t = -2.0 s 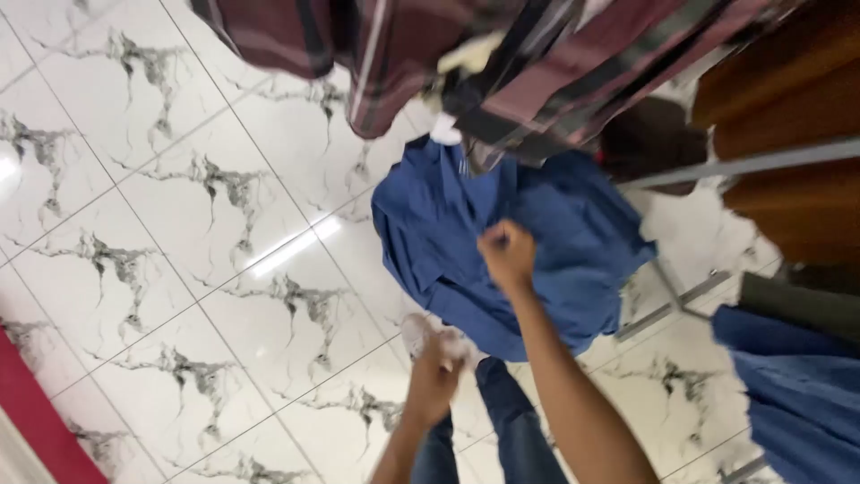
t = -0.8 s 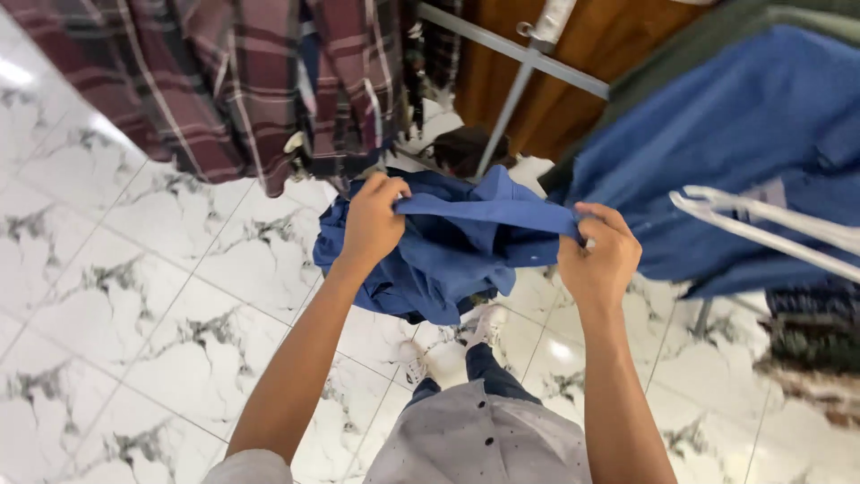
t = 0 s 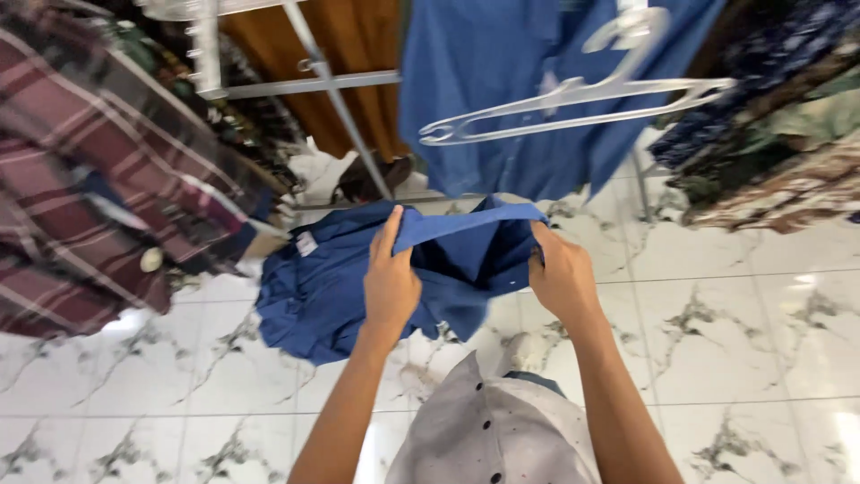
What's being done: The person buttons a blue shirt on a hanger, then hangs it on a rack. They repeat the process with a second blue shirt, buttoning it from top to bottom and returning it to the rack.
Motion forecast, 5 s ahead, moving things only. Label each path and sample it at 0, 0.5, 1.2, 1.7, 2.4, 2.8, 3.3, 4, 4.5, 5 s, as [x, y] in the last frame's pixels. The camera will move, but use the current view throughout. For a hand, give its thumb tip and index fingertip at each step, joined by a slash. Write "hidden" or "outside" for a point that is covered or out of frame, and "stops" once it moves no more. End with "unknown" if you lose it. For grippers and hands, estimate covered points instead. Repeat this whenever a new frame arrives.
blue button-up shirt: [468, 262] [534, 243] [505, 240] [479, 229] [483, 198] [467, 178] [520, 221] [523, 199] [552, 182] [593, 171]
clear plastic hanger: [591, 100] [591, 100] [555, 124] [574, 142] [537, 205] [554, 201] [518, 197] [467, 181] [534, 148] [616, 106]
left hand: [403, 263]/[414, 231] [484, 222]/[502, 199] [499, 197]/[491, 183] [465, 179]/[454, 190] [551, 203]/[565, 188] [539, 187]/[541, 179] [514, 186]/[505, 173] [453, 184]/[462, 180] [523, 145]/[522, 146] [601, 91]/[600, 89]
right hand: [541, 253]/[531, 227] [623, 162]/[639, 162] [603, 104]/[602, 121] [613, 130]/[614, 147] [546, 210]/[547, 193] [539, 198]/[561, 205] [577, 192]/[567, 190] [633, 171]/[604, 159] [622, 149]/[652, 126] [662, 114]/[669, 112]

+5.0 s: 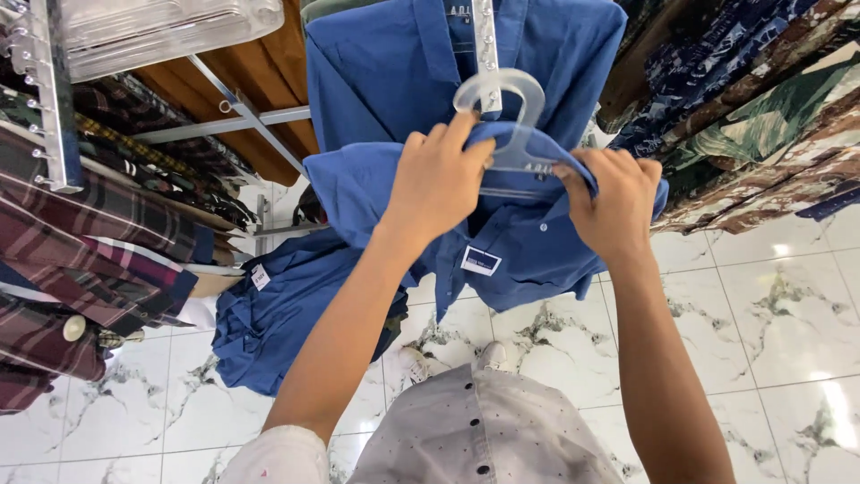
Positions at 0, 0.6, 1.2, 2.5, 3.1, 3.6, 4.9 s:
blue button-up shirt: [490, 229] [466, 215] [456, 210] [465, 232] [477, 223] [471, 214] [486, 222]
clear plastic hanger: [511, 159] [499, 159] [487, 162] stops
left hand: [484, 152]/[486, 147] [408, 168]/[413, 155] [339, 191]/[326, 183] [318, 321]/[312, 321] [374, 334]/[332, 326] [430, 223]/[420, 202] [355, 198]/[342, 186]
right hand: [554, 168]/[565, 162] [550, 151]/[548, 144] [591, 158]/[595, 138] [595, 302]/[603, 294] [572, 324]/[582, 300] [567, 201]/[597, 178] [621, 201]/[632, 213]

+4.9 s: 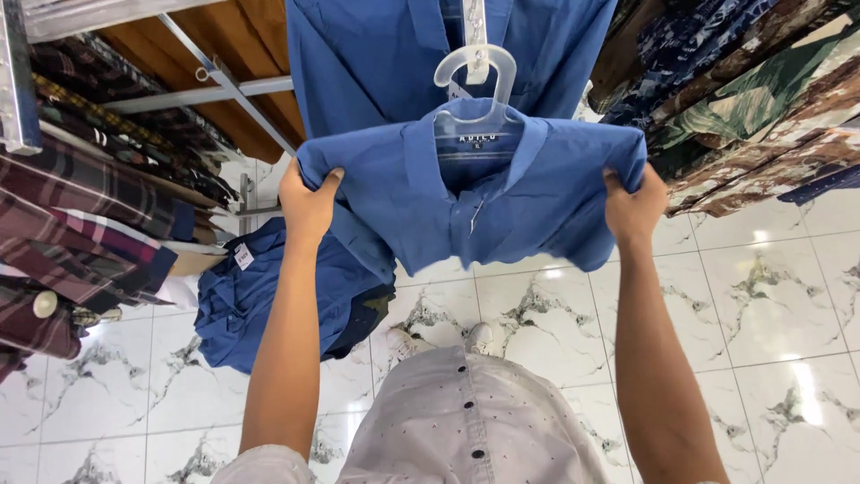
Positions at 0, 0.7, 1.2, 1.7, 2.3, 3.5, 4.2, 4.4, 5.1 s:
left hand: [338, 166]/[325, 154] [359, 251]/[328, 250] [429, 257]/[429, 248] [457, 268]/[438, 242] [466, 262]/[464, 274] [458, 226]/[460, 235] [426, 259]/[435, 261] [435, 257]/[439, 260] [415, 258]/[421, 255]
right hand: [609, 174]/[619, 186] [533, 277]/[557, 285] [460, 179]/[487, 189] [498, 232]/[493, 237] [466, 278]/[502, 265] [465, 270]/[467, 274] [471, 245]/[474, 239] [431, 273]/[468, 238] [479, 266]/[475, 224]

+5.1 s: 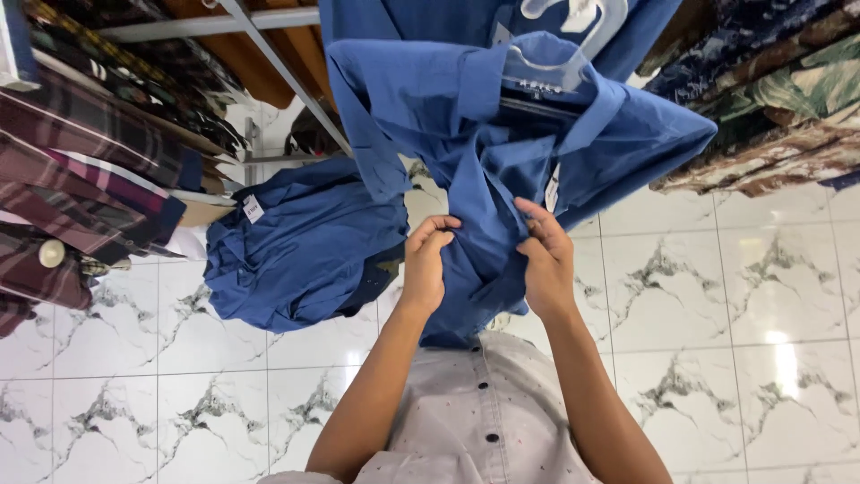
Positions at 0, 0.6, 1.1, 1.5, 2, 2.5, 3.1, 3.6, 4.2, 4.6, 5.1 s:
left hand: [451, 231]/[457, 229] [484, 251]/[468, 237] [470, 244]/[475, 237] [469, 254]/[477, 246] [460, 251]/[463, 253] [477, 256]/[480, 252] [476, 250]/[482, 241] [475, 242]/[483, 233] [474, 240]/[482, 234] [482, 243]/[490, 238] [473, 242]/[481, 239]
right hand: [522, 245]/[521, 198] [486, 236]/[484, 234] [491, 252]/[483, 240] [482, 267]/[484, 244] [498, 258]/[508, 241] [488, 264]/[497, 245] [486, 261]/[494, 239] [479, 252]/[493, 233] [486, 251]/[490, 237] [494, 245]/[492, 238] [482, 253]/[489, 236]

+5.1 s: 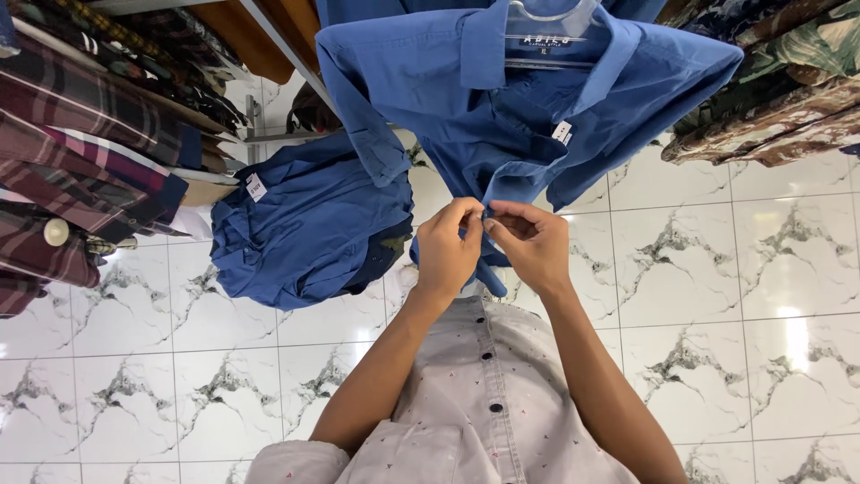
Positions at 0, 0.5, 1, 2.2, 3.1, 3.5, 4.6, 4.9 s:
left hand: [473, 213]/[482, 209] [476, 214]/[478, 210] [498, 216]/[495, 205] [492, 247]/[492, 240] [483, 226]/[491, 211] [485, 226]/[490, 221] [486, 218]/[488, 214] [486, 212]/[492, 206]
right hand: [484, 224]/[491, 206] [492, 222]/[495, 210] [500, 217]/[503, 205] [499, 221]/[499, 212] [508, 248]/[502, 222] [503, 223]/[499, 219] [505, 230]/[498, 220] [501, 223]/[501, 213]

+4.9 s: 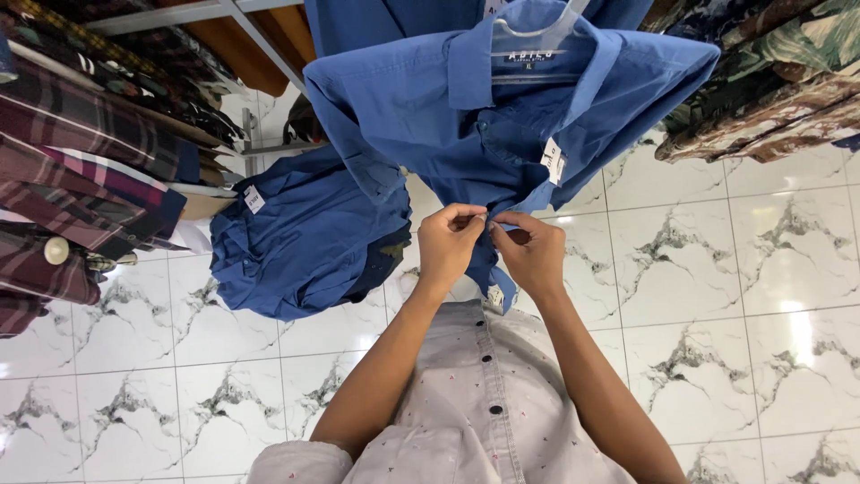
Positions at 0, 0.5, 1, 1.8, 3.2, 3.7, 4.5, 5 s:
left hand: [480, 216]/[485, 210] [485, 213]/[486, 206] [479, 217]/[480, 204] [496, 259]/[496, 246] [486, 233]/[488, 218] [486, 229]/[487, 219] [486, 223]/[485, 217] [477, 221]/[481, 216]
right hand: [494, 226]/[495, 216] [483, 223]/[488, 208] [492, 223]/[493, 211] [506, 213]/[513, 212] [503, 229]/[496, 233] [500, 231]/[494, 233] [485, 234]/[493, 223] [488, 233]/[494, 220]

